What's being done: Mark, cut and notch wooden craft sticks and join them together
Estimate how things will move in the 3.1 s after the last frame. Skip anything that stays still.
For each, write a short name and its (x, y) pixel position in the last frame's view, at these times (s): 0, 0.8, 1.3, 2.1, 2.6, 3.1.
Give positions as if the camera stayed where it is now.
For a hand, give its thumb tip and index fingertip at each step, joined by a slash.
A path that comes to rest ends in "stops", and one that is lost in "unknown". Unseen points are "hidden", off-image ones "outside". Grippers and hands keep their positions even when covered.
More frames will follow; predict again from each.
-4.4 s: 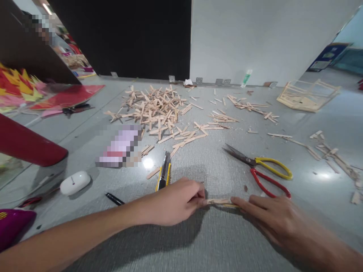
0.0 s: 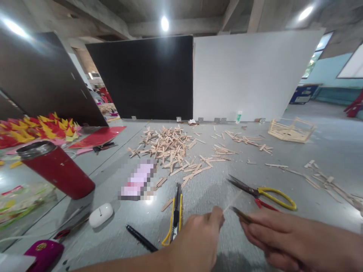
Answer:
flat wooden craft stick: (230, 204) (218, 187) (222, 188) (228, 197) (225, 196) (224, 197)
slim brass-colored craft knife: hidden (234, 207) (242, 214) (239, 217) stops
left hand: (205, 233)/(219, 227) (215, 201)/(219, 215) (214, 204)/(220, 219) (214, 217)/(221, 221) (211, 217)/(217, 225) (210, 216)/(216, 225)

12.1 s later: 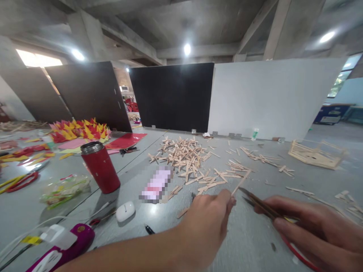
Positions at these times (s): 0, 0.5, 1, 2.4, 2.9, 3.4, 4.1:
flat wooden craft stick: (240, 184) (233, 182) (235, 184) (243, 188) (246, 199) (256, 197) (243, 194)
slim brass-colored craft knife: hidden (241, 214) (249, 212) (259, 206) (262, 209) (266, 212) (250, 216)
left hand: (229, 203)/(231, 211) (222, 212)/(227, 214) (218, 215)/(223, 216) (218, 215)/(230, 213) (215, 225)/(230, 223) (215, 229)/(234, 225) (223, 219)/(234, 230)

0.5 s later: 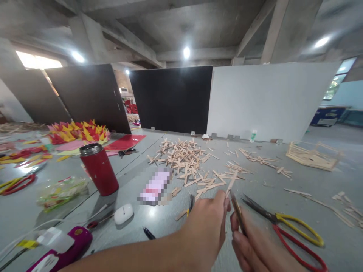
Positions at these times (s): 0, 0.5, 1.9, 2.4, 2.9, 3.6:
flat wooden craft stick: (231, 183) (233, 185) (241, 189) (244, 200) (254, 198) (241, 195)
slim brass-colored craft knife: (239, 215) (246, 213) (256, 206) (259, 209) (262, 213) (247, 217)
left hand: (220, 213)/(225, 215) (216, 216)/(221, 218) (217, 216)/(229, 214) (213, 227)/(228, 224) (214, 231)/(232, 226) (221, 221)/(233, 231)
right hand: (252, 261)/(235, 239) (257, 254)/(243, 250) (262, 221)/(254, 230) unknown

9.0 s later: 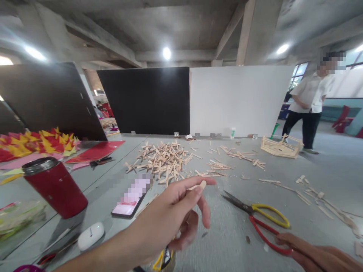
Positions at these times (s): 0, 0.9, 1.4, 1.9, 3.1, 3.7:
flat wooden craft stick: (199, 187) (199, 193) (201, 194) (205, 196) (211, 199) (205, 181)
left hand: (206, 186)/(213, 184) (196, 210)/(204, 200) (197, 203)/(211, 194) (201, 200)/(199, 206) (218, 201)/(216, 217) (210, 196)/(208, 209)

